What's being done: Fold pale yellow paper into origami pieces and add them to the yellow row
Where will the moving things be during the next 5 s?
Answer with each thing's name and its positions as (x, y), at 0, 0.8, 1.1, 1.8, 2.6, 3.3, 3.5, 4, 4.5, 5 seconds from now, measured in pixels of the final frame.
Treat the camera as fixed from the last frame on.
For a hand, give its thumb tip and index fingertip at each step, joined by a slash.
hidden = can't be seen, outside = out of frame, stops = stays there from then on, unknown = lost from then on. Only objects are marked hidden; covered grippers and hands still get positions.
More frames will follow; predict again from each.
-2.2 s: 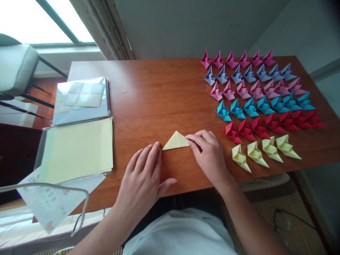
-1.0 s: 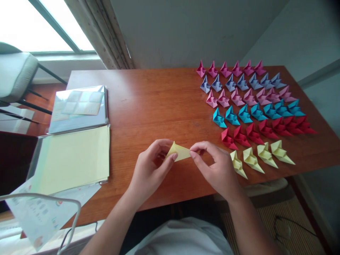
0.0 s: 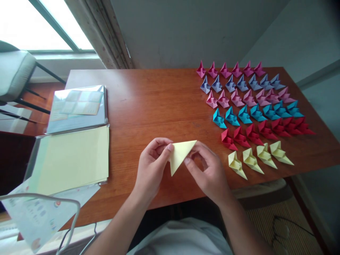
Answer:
pale yellow folded paper: (180, 154) (183, 150) (185, 150) (191, 153) (190, 155) (184, 154) (185, 154) (184, 152) (192, 150) (197, 154)
left hand: (176, 145)/(172, 146) (177, 147)/(174, 148) (177, 148)/(176, 146) (183, 156)/(186, 146) (187, 163)/(188, 144) (177, 155)/(184, 141) (180, 154)/(186, 141) (190, 163)/(183, 137) (196, 164)/(189, 158) (191, 160)/(190, 164)
right hand: (186, 158)/(182, 156) (190, 156)/(185, 152) (191, 155)/(186, 150) (190, 156)/(186, 148) (191, 154)/(185, 149) (197, 156)/(184, 147) (197, 155)/(184, 146) (191, 154)/(189, 142) (197, 145)/(195, 143) (193, 151)/(192, 147)

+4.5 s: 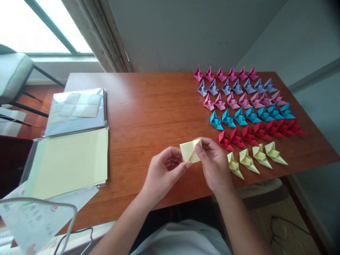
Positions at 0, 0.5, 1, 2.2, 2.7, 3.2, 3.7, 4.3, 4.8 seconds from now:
pale yellow folded paper: (191, 152) (195, 155) (194, 155) (184, 146) (186, 149) (184, 153) (183, 153) (185, 156) (183, 154)
left hand: (194, 164)/(187, 159) (189, 162)/(188, 166) (189, 162)/(188, 167) (187, 155)/(185, 161) (189, 159)/(185, 162) (192, 164)/(187, 162) (192, 163)/(187, 162) (184, 152)/(186, 161) (181, 151)/(184, 154)
right hand: (195, 146)/(193, 144) (191, 152)/(190, 148) (186, 146)/(187, 152) (193, 145)/(192, 151) (191, 140)/(187, 145) (185, 143)/(186, 150) (184, 140)/(184, 149) (183, 144)/(184, 150) (187, 146)/(188, 151)

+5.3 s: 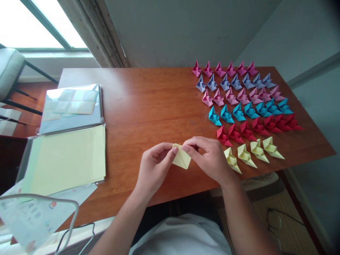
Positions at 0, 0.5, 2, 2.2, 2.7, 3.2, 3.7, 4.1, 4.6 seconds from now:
pale yellow folded paper: (181, 156) (175, 150) (175, 153) stops
left hand: (181, 149)/(180, 152) (171, 145)/(170, 147) (167, 160)/(173, 156) (168, 160)/(175, 156) (169, 163)/(175, 158) (168, 157)/(173, 156) (169, 150)/(171, 146) stops
right hand: (183, 147)/(184, 152) (176, 151)/(177, 153) (178, 148)/(180, 153) (179, 148)/(178, 150) (178, 162)/(176, 156) (179, 156)/(176, 156) (178, 148)/(177, 151) (175, 146)/(178, 151) (176, 145)/(178, 150)

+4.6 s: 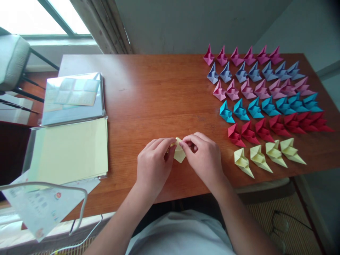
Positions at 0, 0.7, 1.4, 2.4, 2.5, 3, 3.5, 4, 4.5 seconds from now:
left hand: (173, 145)/(176, 144) (175, 150)/(176, 145) (167, 152)/(169, 154) (175, 148)/(178, 146) (175, 147)/(178, 145) (175, 146)/(177, 139) stops
right hand: (181, 142)/(183, 148) (183, 150)/(183, 151) (180, 151)/(176, 153) (187, 150)/(184, 150) (189, 149)/(186, 151) (184, 144)/(185, 148) (183, 142)/(185, 149) (182, 141)/(184, 147) (182, 141)/(184, 146)

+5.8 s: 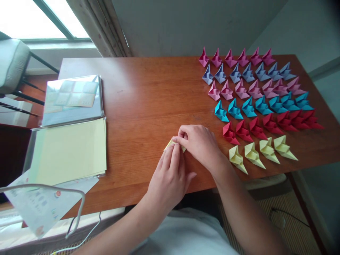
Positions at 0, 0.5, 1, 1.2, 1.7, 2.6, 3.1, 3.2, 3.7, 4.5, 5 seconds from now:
pale yellow folded paper: (174, 145) (174, 146) (177, 148) (176, 148) (175, 147) (174, 148) (174, 148) (174, 149) (179, 152) (173, 145) (175, 149)
left hand: (193, 173)/(182, 148) (203, 179)/(187, 148) (187, 177)/(176, 151) (191, 178)/(179, 149) (185, 172)/(179, 150) (168, 174)/(167, 152) (168, 160)/(167, 142) (166, 155)/(166, 139) (171, 153)/(173, 138) (166, 150)/(169, 141) (169, 157)/(177, 151)
right hand: (175, 138)/(181, 141) (175, 138)/(181, 142) (175, 138)/(181, 142) (175, 138)/(181, 142) (180, 142)/(182, 146) (179, 142)/(182, 146) (182, 147)/(186, 147) (184, 147)/(185, 149) (188, 152)/(183, 147) (187, 150)/(177, 151) (183, 153)/(175, 152)

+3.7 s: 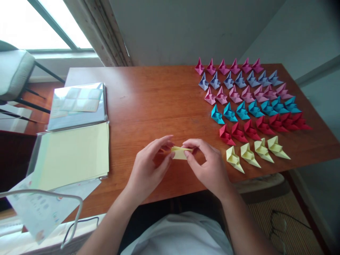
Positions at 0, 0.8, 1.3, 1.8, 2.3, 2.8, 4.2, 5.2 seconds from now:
pale yellow folded paper: (180, 152) (174, 146) (176, 151) (176, 150) (175, 146) stops
left hand: (172, 154)/(173, 140) (167, 151)/(169, 142) (170, 158)/(177, 152) (170, 161)/(175, 156) (168, 149)/(172, 145) (172, 155)/(174, 153) (164, 153)/(166, 156) (169, 148)/(172, 147)
right hand: (188, 152)/(183, 147) (187, 150)/(178, 151) (183, 154)/(175, 153) (183, 154)/(179, 156) (180, 146)/(179, 149) (182, 150)/(178, 151) (177, 150)/(173, 154) (182, 146)/(184, 151)

